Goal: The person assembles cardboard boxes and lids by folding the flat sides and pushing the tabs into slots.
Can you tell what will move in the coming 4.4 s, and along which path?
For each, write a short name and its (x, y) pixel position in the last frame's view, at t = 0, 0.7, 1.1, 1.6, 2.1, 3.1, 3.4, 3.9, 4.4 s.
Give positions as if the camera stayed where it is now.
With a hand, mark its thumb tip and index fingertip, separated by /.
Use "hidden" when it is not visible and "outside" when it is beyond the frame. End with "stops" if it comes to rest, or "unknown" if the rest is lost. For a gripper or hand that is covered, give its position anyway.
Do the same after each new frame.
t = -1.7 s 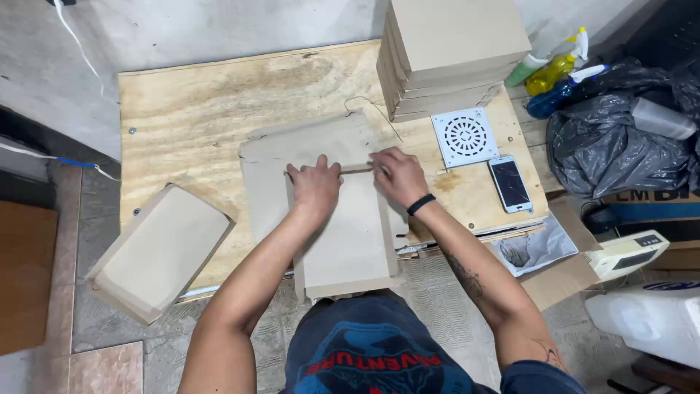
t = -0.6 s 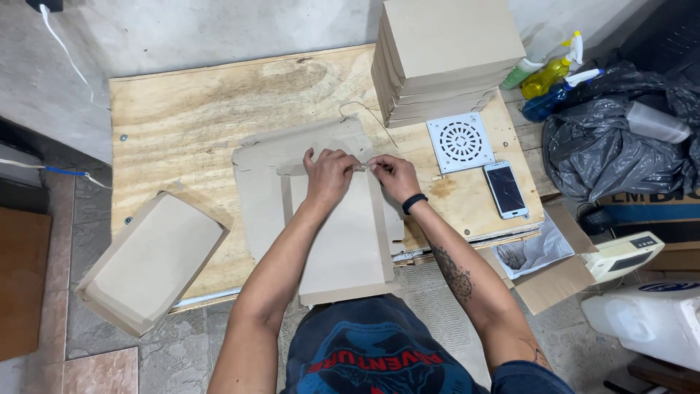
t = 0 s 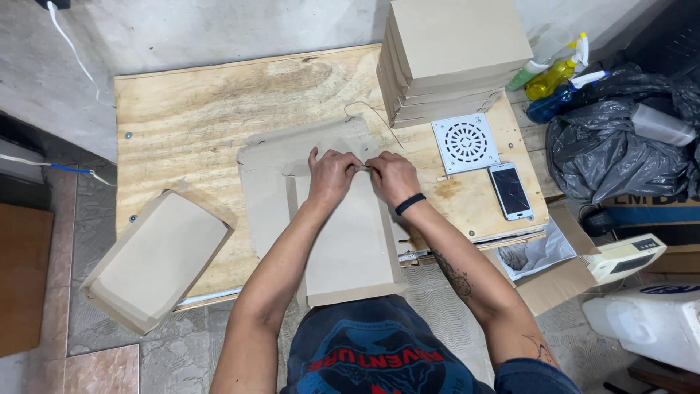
folded cardboard box tray: (346, 235) (339, 235) (334, 235) (286, 217) (293, 207) (298, 211) (296, 207) (294, 206) (307, 211)
left hand: (354, 167)/(360, 167) (334, 168)/(341, 150) (286, 202)/(274, 194) (294, 162)/(299, 154) (328, 162)/(335, 157) (327, 160)/(333, 158) (329, 158)/(332, 150) (236, 173)/(213, 156) (279, 154)/(284, 146)
right hand: (374, 169)/(367, 166) (352, 165)/(350, 157) (308, 169)/(301, 160) (330, 162)/(323, 150) (354, 158)/(349, 149) (347, 156)/(345, 159) (336, 154)/(334, 151) (326, 158)/(323, 156) (344, 180)/(343, 175)

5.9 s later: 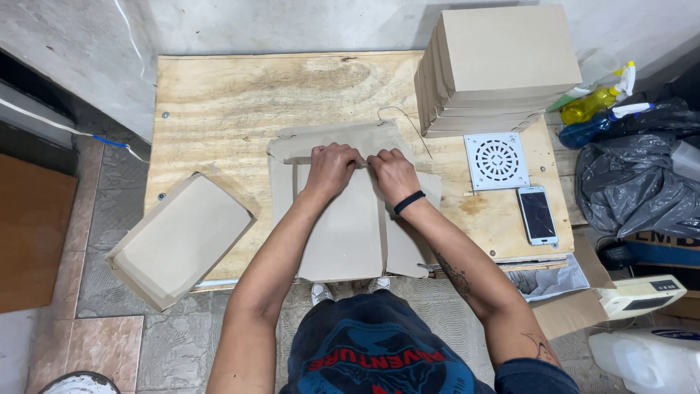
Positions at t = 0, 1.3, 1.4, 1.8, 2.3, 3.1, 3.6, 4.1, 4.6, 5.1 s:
folded cardboard box tray: (340, 219) (314, 204) stops
left hand: (352, 165)/(359, 167) (324, 157)/(331, 152) (336, 158)/(341, 154) (347, 160)/(352, 156) (352, 163)/(358, 165) (350, 161)/(359, 162) (352, 161)/(359, 162) (350, 162)/(357, 161) (352, 160)/(355, 157) (352, 160)/(356, 154)

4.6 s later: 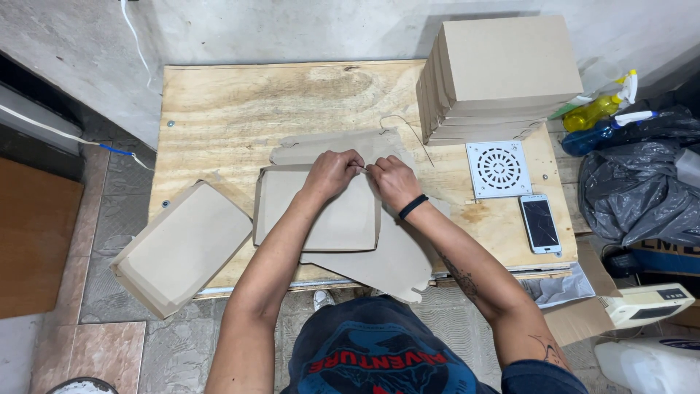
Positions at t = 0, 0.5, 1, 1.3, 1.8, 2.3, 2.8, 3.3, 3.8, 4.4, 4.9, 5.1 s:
folded cardboard box tray: (317, 208) (318, 207) (320, 208) (325, 204) (325, 201) (316, 204) (321, 213) (321, 213) (321, 213) (309, 206) (305, 207) (300, 208)
folded cardboard box lid: (182, 248) (182, 248) (182, 248) (182, 248) (189, 244) (184, 246) (196, 188) (340, 169) (342, 192) (313, 195) (307, 201) (302, 205)
left hand: (357, 168)/(360, 165) (357, 168)/(361, 162) (334, 166)/(339, 140) (264, 178)/(248, 156) (139, 255)/(99, 260) (105, 279)/(121, 278) (101, 229)/(88, 207) (246, 195)/(256, 162) (289, 203)/(281, 175) (251, 204)/(237, 177) (250, 197)/(241, 179) (244, 197)/(243, 177)
right hand: (372, 174)/(372, 172) (371, 169)/(370, 170) (372, 168)/(370, 164) (377, 161)/(371, 157) (372, 150)/(369, 146) (322, 173)/(316, 169) (306, 171)/(295, 158) (414, 148)/(403, 146) (404, 192)/(404, 172) (373, 194)/(377, 169) (362, 192)/(373, 163) (358, 190)/(365, 168)

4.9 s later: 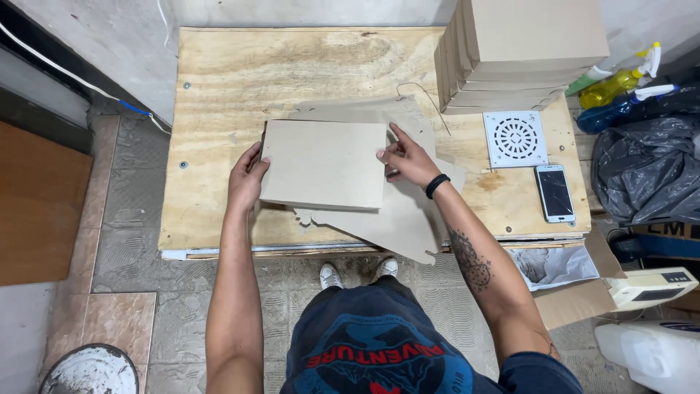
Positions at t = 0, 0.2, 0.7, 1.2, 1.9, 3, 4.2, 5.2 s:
folded cardboard box tray: (322, 171) (316, 171) (318, 159) (337, 119) (326, 104) (326, 93) (329, 102) (331, 104)
folded cardboard box lid: (324, 164) (318, 168) (318, 160) (347, 144) (335, 142) (335, 138) (333, 150) (335, 145)
left hand: (268, 159)/(259, 141) (262, 158)/(260, 140) (260, 142)/(243, 119) (300, 161)/(259, 132) (269, 127)/(261, 112) (271, 117)/(258, 115) (262, 118)/(262, 111) (302, 101)/(270, 101)
right hand: (379, 156)/(390, 128) (376, 152)/(383, 132) (382, 161)/(386, 125) (413, 142)/(414, 110) (398, 141)/(403, 111) (392, 138)/(400, 111) (394, 156)/(395, 122) (390, 126)/(390, 107)

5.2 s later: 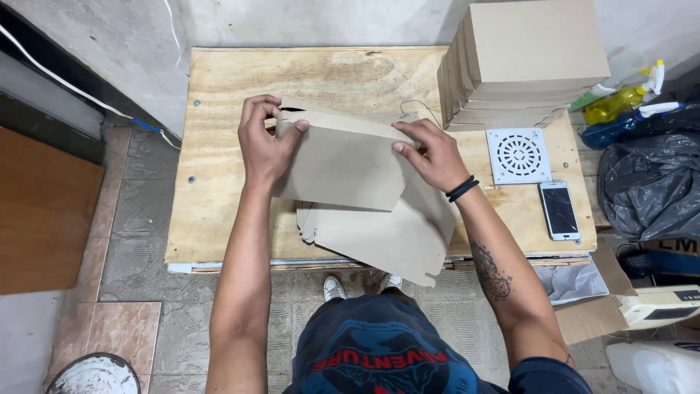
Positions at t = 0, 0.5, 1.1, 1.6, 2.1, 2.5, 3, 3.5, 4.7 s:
folded cardboard box tray: (337, 123) (334, 193) (364, 201) (388, 197) (376, 197) (384, 187) (394, 182) (395, 178) (380, 185)
folded cardboard box lid: (341, 163) (373, 163) (378, 173) (390, 163) (376, 161) (377, 154) (384, 142) (383, 139) (373, 137)
left hand: (309, 120)/(279, 119) (302, 156)/(310, 141) (324, 193)/(321, 155) (352, 197)/(335, 165) (352, 200)/(332, 164) (346, 185)/(336, 147) (367, 184)/(368, 153) (368, 181)/(366, 153) (359, 203)/(360, 166)
right hand: (394, 144)/(394, 125) (387, 105)/(379, 92) (382, 120)/(380, 105) (436, 200)/(448, 183) (419, 195)/(424, 180) (417, 182)/(418, 155) (427, 164)/(435, 137) (426, 157)/(427, 142) (410, 144)/(416, 122)

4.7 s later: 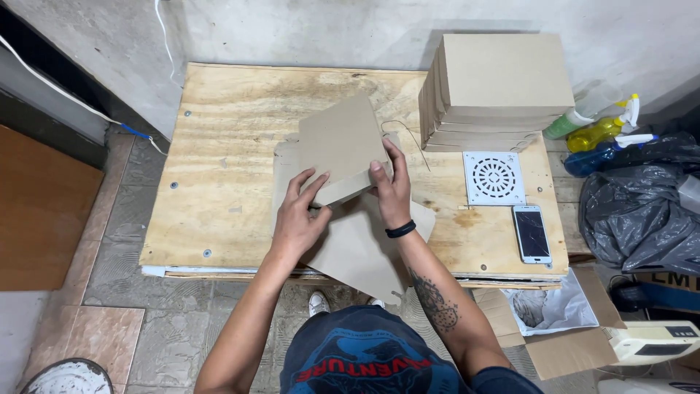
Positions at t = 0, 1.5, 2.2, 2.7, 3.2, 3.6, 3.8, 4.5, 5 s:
folded cardboard box tray: (348, 196) (347, 127) (349, 126) (350, 127) (353, 128) (353, 123) (349, 119) (324, 151) (344, 192)
folded cardboard box lid: (342, 150) (362, 127) (367, 129) (368, 128) (372, 130) (371, 128) (365, 126) (343, 139) (337, 163)
left hand: (325, 212)/(328, 177) (375, 203)/(365, 184) (363, 195)/(370, 183) (363, 193)/(367, 182) (368, 193)/(370, 182) (371, 193)/(377, 178) (358, 191)/(369, 163) (286, 149)/(269, 98) (333, 222)/(327, 160)
right hand: (377, 158)/(387, 138) (368, 182)/(377, 152) (393, 180)/(387, 154) (380, 190)/(377, 170) (378, 198)/(389, 175) (375, 200)/(384, 175) (364, 203)/(378, 171) (389, 179)/(406, 160) (372, 165)/(375, 147)

